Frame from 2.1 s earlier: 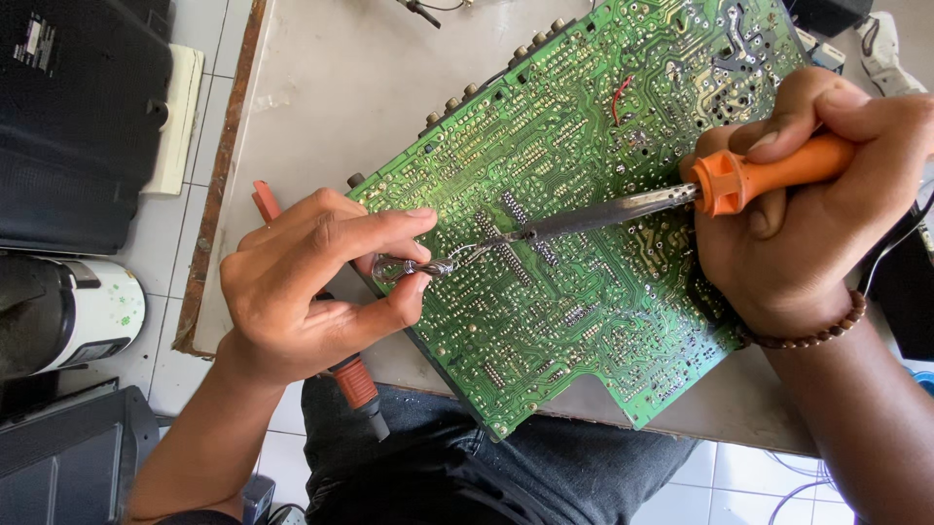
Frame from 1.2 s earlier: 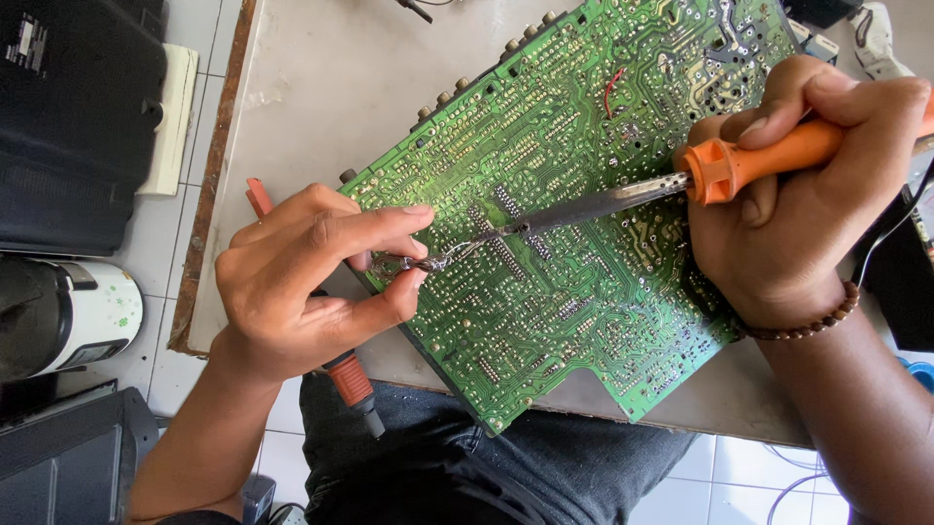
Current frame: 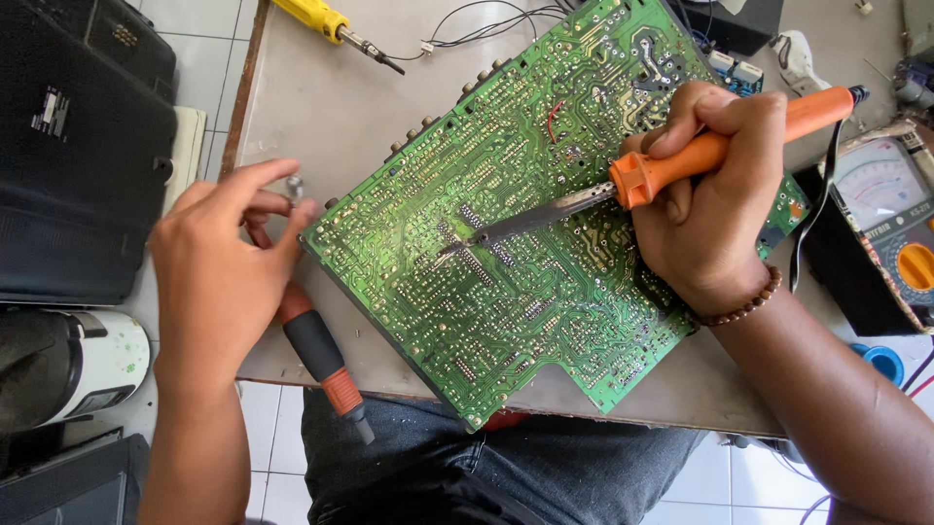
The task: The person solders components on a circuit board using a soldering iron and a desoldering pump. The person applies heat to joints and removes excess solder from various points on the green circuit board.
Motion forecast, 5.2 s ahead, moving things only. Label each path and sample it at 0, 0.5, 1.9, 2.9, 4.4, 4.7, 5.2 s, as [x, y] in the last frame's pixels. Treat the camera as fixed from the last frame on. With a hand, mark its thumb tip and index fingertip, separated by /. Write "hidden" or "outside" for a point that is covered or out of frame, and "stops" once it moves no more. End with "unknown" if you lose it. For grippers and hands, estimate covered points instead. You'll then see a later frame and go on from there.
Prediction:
orange-handled soldering iron: [636, 179] [633, 176] [632, 169] [635, 164] [632, 167] [636, 154] [632, 165]
red and black desoldering pump: [301, 318] [301, 318] [265, 422] [310, 355] [161, 344] [137, 305] [231, 417]
small bundle of solder wire: [295, 187] [322, 198] stops
left hand: [310, 204]/[299, 166] [328, 316]/[268, 358] [315, 435]/[219, 478] [362, 418]/[314, 392] [73, 367]/[57, 338] [11, 363]/[43, 307] outside
right hand: [709, 103]/[695, 154] [715, 96]/[689, 153] [707, 93]/[694, 147] [714, 89]/[684, 134] [711, 94]/[691, 141] [718, 84]/[691, 128] [720, 94]/[685, 134]

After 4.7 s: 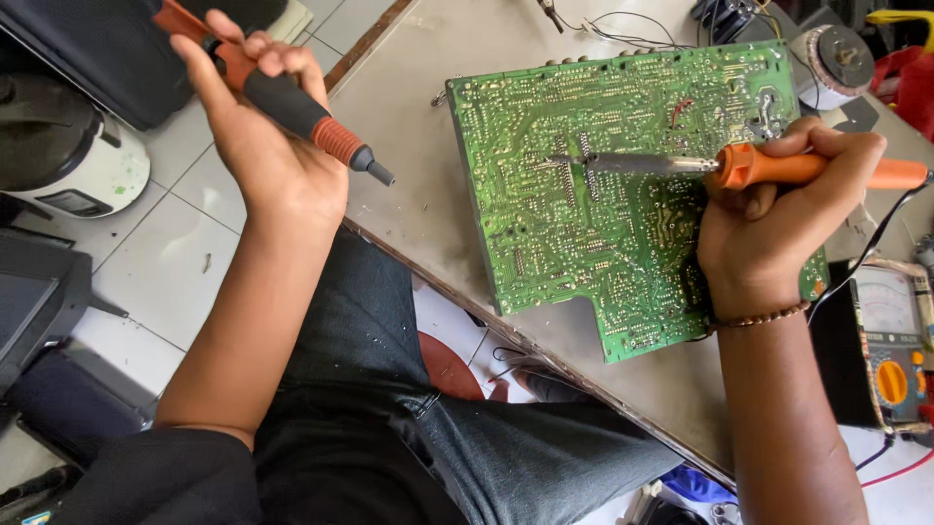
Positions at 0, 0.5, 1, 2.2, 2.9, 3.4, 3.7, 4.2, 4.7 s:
orange-handled soldering iron: [736, 166] [732, 170] [724, 163] [726, 164] [775, 158] [737, 175] [745, 187] [735, 189] [729, 187]
red and black desoldering pump: [260, 83] [434, 176] [474, 208] [496, 209] [665, 116] [278, 87] [274, 106] [276, 77] [271, 80]
left hand: [176, 42]/[222, 20] [443, 149]/[395, 100] [527, 199]/[442, 168] [546, 192]/[481, 177] [694, 144]/[698, 113] outside/[216, 63] [197, 20]/outside [216, 8]/outside [196, 25]/[245, 2]
right hand: [830, 132]/[791, 161] [831, 137]/[786, 162] [843, 135]/[795, 137] [839, 134]/[791, 145] [854, 147]/[815, 169] [836, 142]/[800, 168] [840, 153]/[807, 182] [823, 152]/[797, 183] [824, 151]/[799, 185]

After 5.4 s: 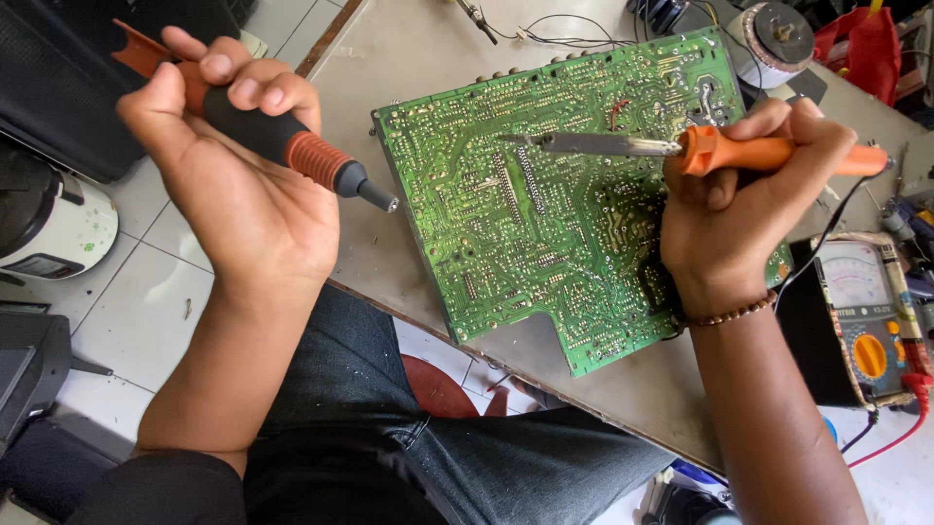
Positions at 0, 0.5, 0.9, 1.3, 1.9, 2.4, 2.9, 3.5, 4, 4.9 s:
orange-handled soldering iron: [696, 150] [676, 162] [673, 165] [673, 164] [674, 163] [672, 165] [672, 164] [762, 136] [718, 167] [684, 177]
red and black desoldering pump: [233, 112] [219, 162] [280, 177] [334, 205] [373, 222] [348, 214] [380, 212] [618, 96] [250, 136] [217, 123]
left hand: [175, 66]/[179, 42] [176, 144]/[134, 98] [284, 160]/[222, 129] [358, 200]/[295, 166] [399, 231]/[336, 173] [372, 207]/[317, 178] [410, 220]/[357, 163] [642, 118]/[639, 124] [42, 78]/[202, 103] [168, 79]/[186, 73]
right hand: [801, 108]/[741, 147] [762, 121]/[723, 154] [762, 122]/[723, 155] [762, 124]/[723, 153] [762, 120]/[718, 150] [768, 123]/[717, 154] [766, 123]/[718, 151] [861, 117]/[811, 142] [809, 127]/[771, 159] [751, 123]/[723, 162]

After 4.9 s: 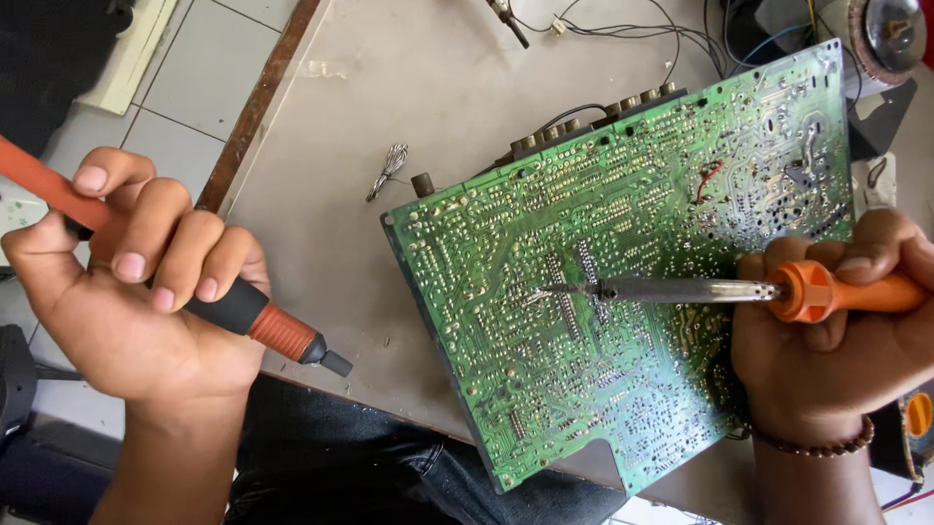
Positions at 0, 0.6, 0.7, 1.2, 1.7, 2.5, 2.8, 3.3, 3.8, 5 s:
orange-handled soldering iron: [798, 292] [801, 296] [801, 296] [797, 297] [794, 296] [790, 271] [803, 290] [806, 303] [807, 308] [804, 296]
red and black desoldering pump: [161, 255] [167, 260] [165, 259] [167, 263] [172, 267] [174, 266] [175, 271] [198, 228] [176, 235] [154, 217]
left hand: [66, 206]/[93, 200] [73, 172]/[102, 203] [67, 173]/[104, 201] [60, 187]/[99, 207] [78, 206]/[102, 216] [75, 210]/[96, 213] [68, 215]/[94, 214] [141, 202]/[157, 176] [99, 206]/[114, 159] [86, 184]/[114, 146]
right hand: [912, 246]/[860, 288] [889, 265]/[861, 282] [893, 267]/[865, 284] [906, 251]/[854, 290] [906, 248]/[857, 288] outside/[846, 266] outside/[850, 277] outside/[870, 304] outside/[878, 309] outside/[866, 292]

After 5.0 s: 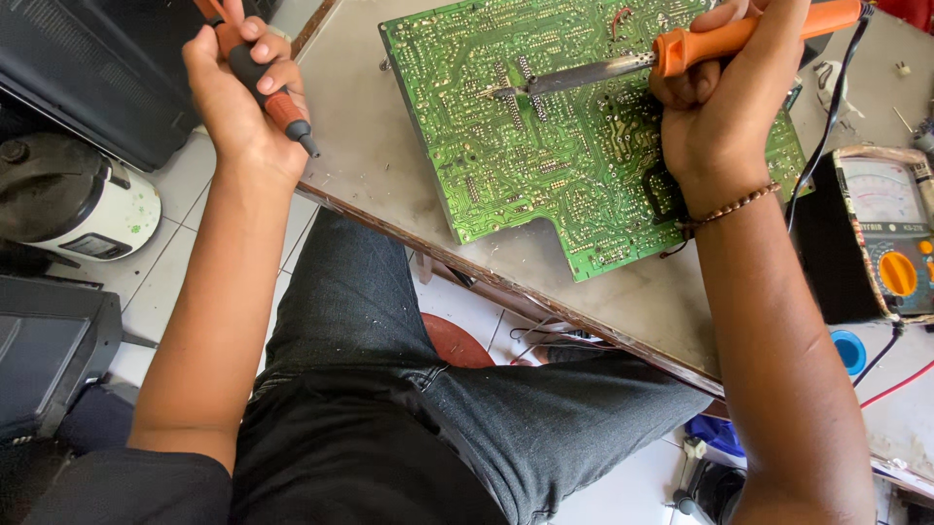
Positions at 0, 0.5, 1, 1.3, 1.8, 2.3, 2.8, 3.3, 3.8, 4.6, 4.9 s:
orange-handled soldering iron: [671, 52] [669, 53] [668, 53] [671, 53] [669, 53] [670, 51] [668, 51] [670, 54] [670, 57] [670, 58] [713, 45]
red and black desoldering pump: [245, 61] [250, 56] [251, 54] [252, 58] [250, 54] [248, 54] [244, 64] [255, 85] [340, 82] [371, 102] [450, 30]
left hand: [213, 27]/[233, 3] [229, 33]/[241, 12] [223, 19]/[240, 9] [224, 18]/[241, 18] [221, 16]/[237, 13] [217, 20]/[236, 18] [209, 39]/[218, 9] [267, 91]/[223, 44] [369, 90]/[326, 53] [395, 106]/[352, 72] [484, 56]/outside
right hand: outside/[712, 37] outside/[710, 32] outside/[710, 32] outside/[709, 35] outside/[707, 33] outside/[708, 32] outside/[715, 33] outside/[709, 37] outside/[713, 38] outside/[714, 35] outside/[752, 41]

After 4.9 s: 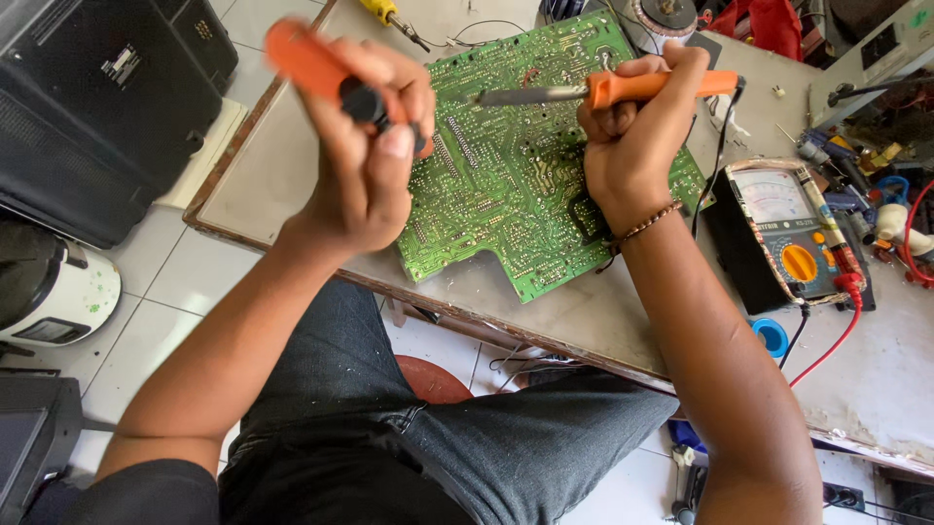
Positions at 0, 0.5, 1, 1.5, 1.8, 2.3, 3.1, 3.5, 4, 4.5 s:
orange-handled soldering iron: [603, 90] [604, 91] [584, 97] [587, 106] [587, 109] [590, 101] [595, 87] [611, 50] [441, 184] [481, 246]
red and black desoldering pump: [368, 105] [199, 97] [204, 115] [220, 123] [226, 150] [209, 115] [159, 135] [113, 141] [121, 165] [108, 168]
left hand: [398, 122]/[389, 69] [32, 58]/[189, 69] [94, 59]/[180, 120] [169, 77]/[202, 93] [193, 108]/[219, 86] [138, 73]/[176, 79] [64, 90]/[88, 94] [9, 117]/[39, 120] [32, 111]/[7, 91] [12, 125]/outside
right hand: [666, 51]/[632, 85] [666, 44]/[639, 80] [634, 36]/[626, 77] [617, 55]/[612, 89] [614, 65]/[610, 87] unknown

